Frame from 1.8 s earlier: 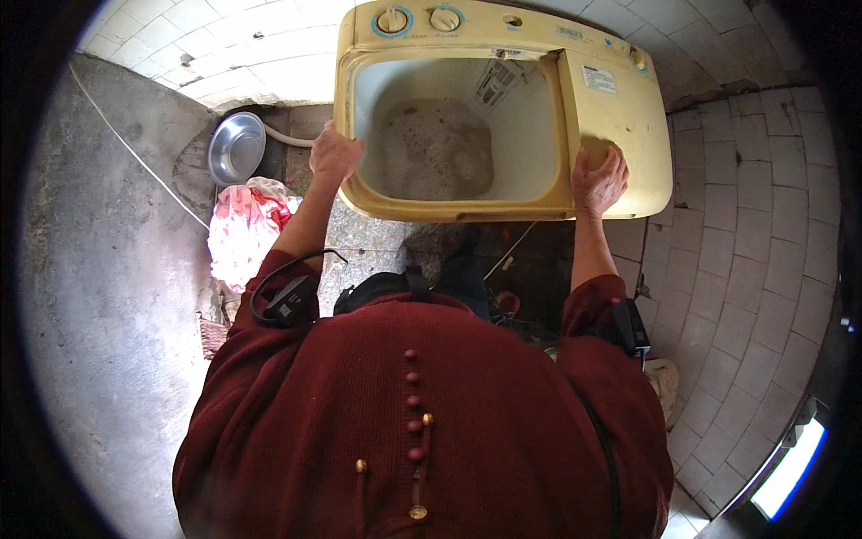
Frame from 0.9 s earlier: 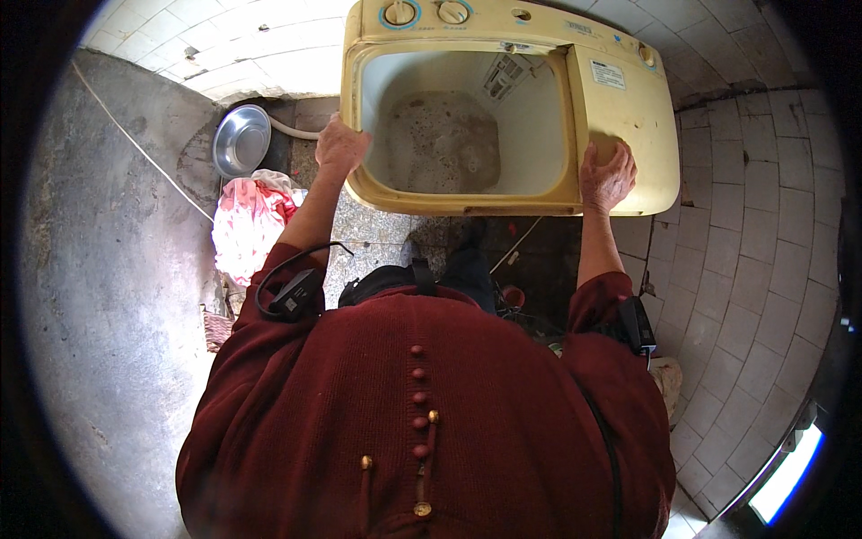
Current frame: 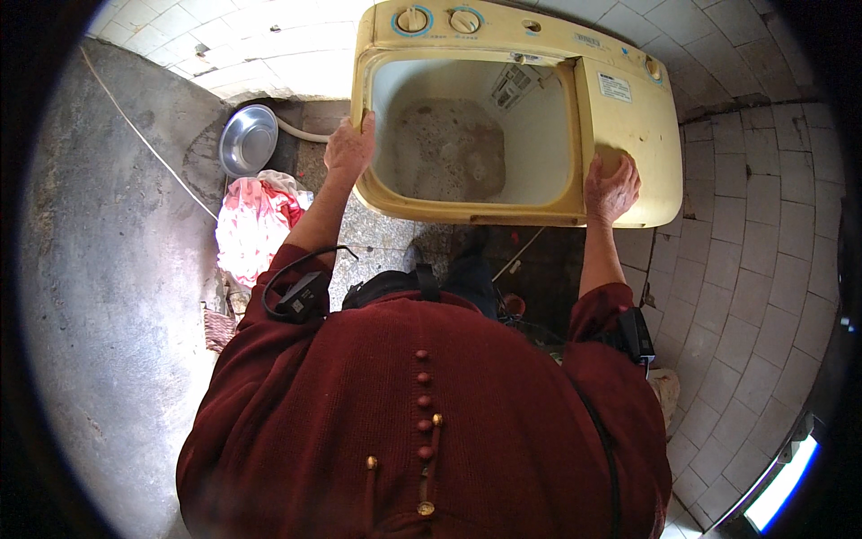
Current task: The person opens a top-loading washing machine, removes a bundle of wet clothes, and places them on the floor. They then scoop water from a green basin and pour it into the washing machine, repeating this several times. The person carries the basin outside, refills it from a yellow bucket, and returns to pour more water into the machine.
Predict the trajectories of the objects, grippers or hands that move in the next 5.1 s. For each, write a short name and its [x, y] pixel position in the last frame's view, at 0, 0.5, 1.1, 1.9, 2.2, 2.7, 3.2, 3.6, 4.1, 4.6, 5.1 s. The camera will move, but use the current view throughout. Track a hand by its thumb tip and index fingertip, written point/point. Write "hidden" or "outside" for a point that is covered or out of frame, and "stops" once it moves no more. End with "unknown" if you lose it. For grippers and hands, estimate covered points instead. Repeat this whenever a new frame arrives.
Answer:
left hand: [372, 114]/[353, 125] [368, 113]/[353, 124] [373, 137]/[354, 126] [353, 108]/[354, 120] [354, 109]/[353, 121] [364, 111]/[353, 126] stops

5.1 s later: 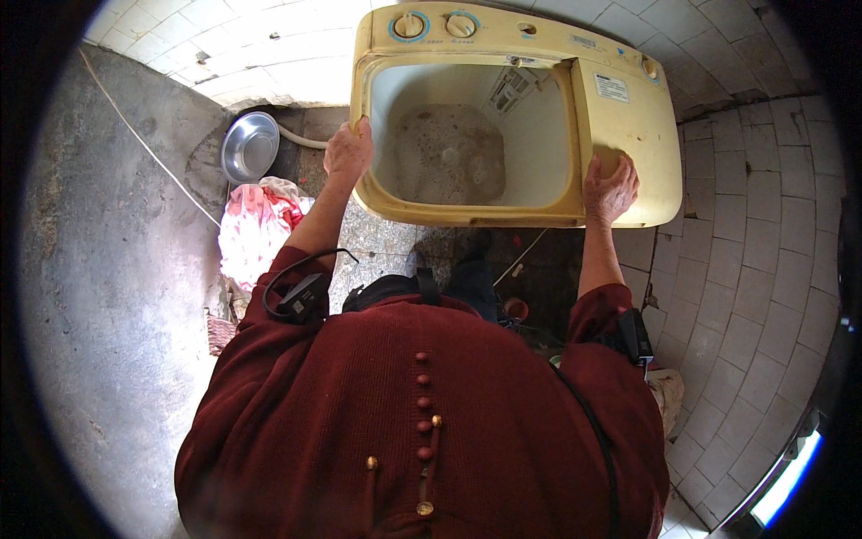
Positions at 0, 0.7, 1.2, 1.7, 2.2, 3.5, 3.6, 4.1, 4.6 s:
left hand: [364, 118]/[352, 131] [372, 135]/[355, 132] [362, 137]/[341, 138] [351, 141]/[333, 161] [364, 136]/[351, 153] [381, 146]/[358, 125] stops
right hand: [597, 159]/[623, 157] [593, 160]/[619, 157] [643, 193]/[642, 190] [645, 213]/[632, 226] [648, 207]/[633, 219] [657, 202]/[643, 213] [658, 203]/[644, 215] [661, 207]/[648, 219] [661, 209]/[649, 220]

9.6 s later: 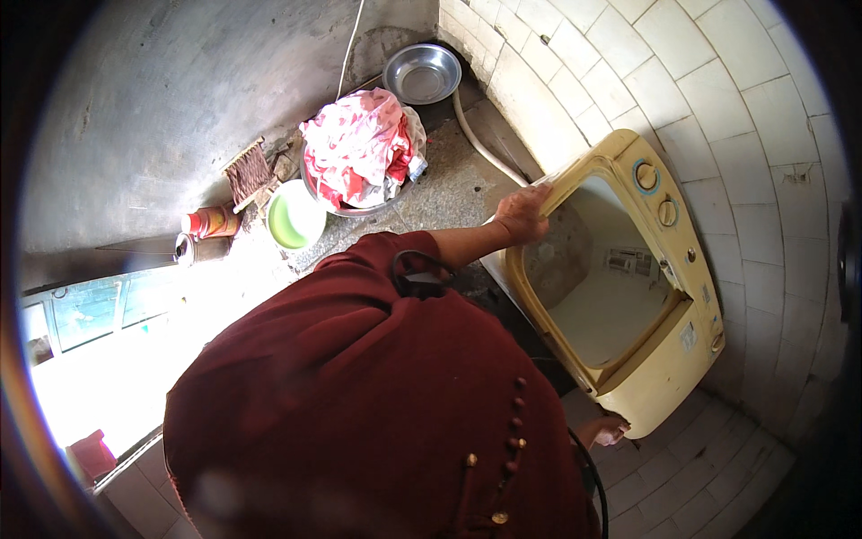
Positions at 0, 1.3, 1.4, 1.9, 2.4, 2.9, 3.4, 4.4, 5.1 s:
yellow spin dryer lid: [661, 371] [661, 371] [661, 371] [661, 371] [661, 371] [661, 371] [661, 371] [661, 371] [749, 369]
left hand: [544, 217]/[547, 191] [530, 205]/[532, 169] [536, 200]/[530, 166] [536, 192]/[529, 164] [530, 183]/[518, 160] [528, 187]/[517, 167] [534, 191]/[523, 168] [543, 196]/[531, 174] [541, 192]/[533, 172]
right hand: [629, 427]/[616, 422] [618, 424]/[603, 425] [618, 423]/[604, 423] [622, 429]/[605, 431] [671, 383]/[653, 394] [706, 348]/[710, 349] [707, 338]/[708, 341] [601, 425]/[600, 421] [715, 439]/[726, 438]

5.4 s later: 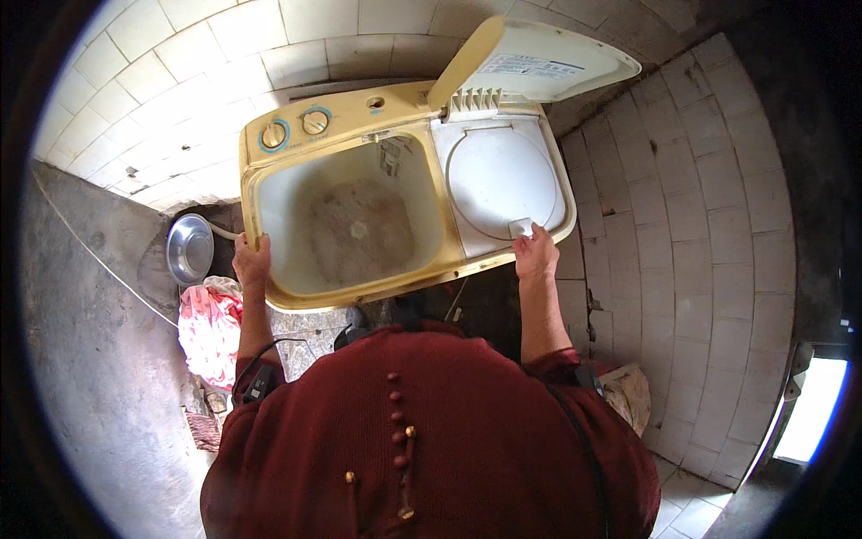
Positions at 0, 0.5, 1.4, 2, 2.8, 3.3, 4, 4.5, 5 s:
round white inner lid: [502, 182] [501, 122] [554, 119] stops
multicolored striped cloth: hidden [482, 198] [482, 198] [482, 204] [477, 194] [530, 155] [519, 124] [488, 77] [604, 146]
left hand: [263, 235]/[248, 232] [260, 236]/[245, 236] [256, 244]/[238, 240] [255, 250]/[233, 244] [262, 248]/[239, 240] [420, 198]/[404, 123] [484, 35]/[478, 17] outside [585, 168]/[571, 83]
right hand: [535, 226]/[530, 229] [551, 120]/[558, 120] [520, 117]/[530, 103] [441, 226]/[443, 219] [489, 201]/[483, 197] [594, 147]/[588, 129] [531, 214]/[547, 175] [520, 168]/[523, 161] [608, 82]/[622, 64]

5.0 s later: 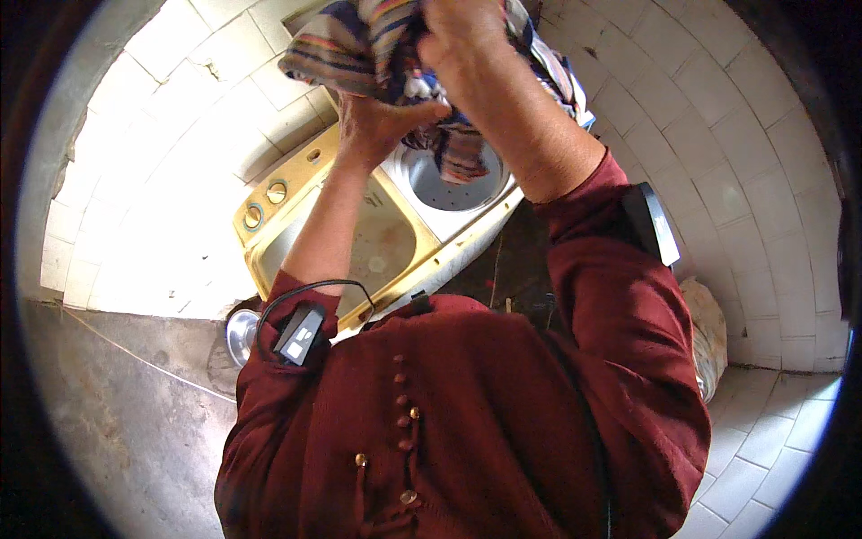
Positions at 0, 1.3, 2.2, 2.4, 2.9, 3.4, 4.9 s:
multicolored striped cloth: [424, 74] [488, 114] [697, 321] [718, 348] [712, 352] [716, 353] [701, 353]
left hand: [436, 103]/[381, 50] [386, 81]/[385, 67] [704, 279]/[703, 277] [737, 328]/[736, 332] [714, 360]/[710, 370] [709, 343]/[706, 355] [705, 350]/[717, 319]
right hand: [419, 23]/outside [459, 179]/[510, 145] [649, 383]/[676, 374] [657, 418]/[677, 415] [692, 363]/[720, 376] [701, 374]/[726, 383] [692, 352]/[723, 362]

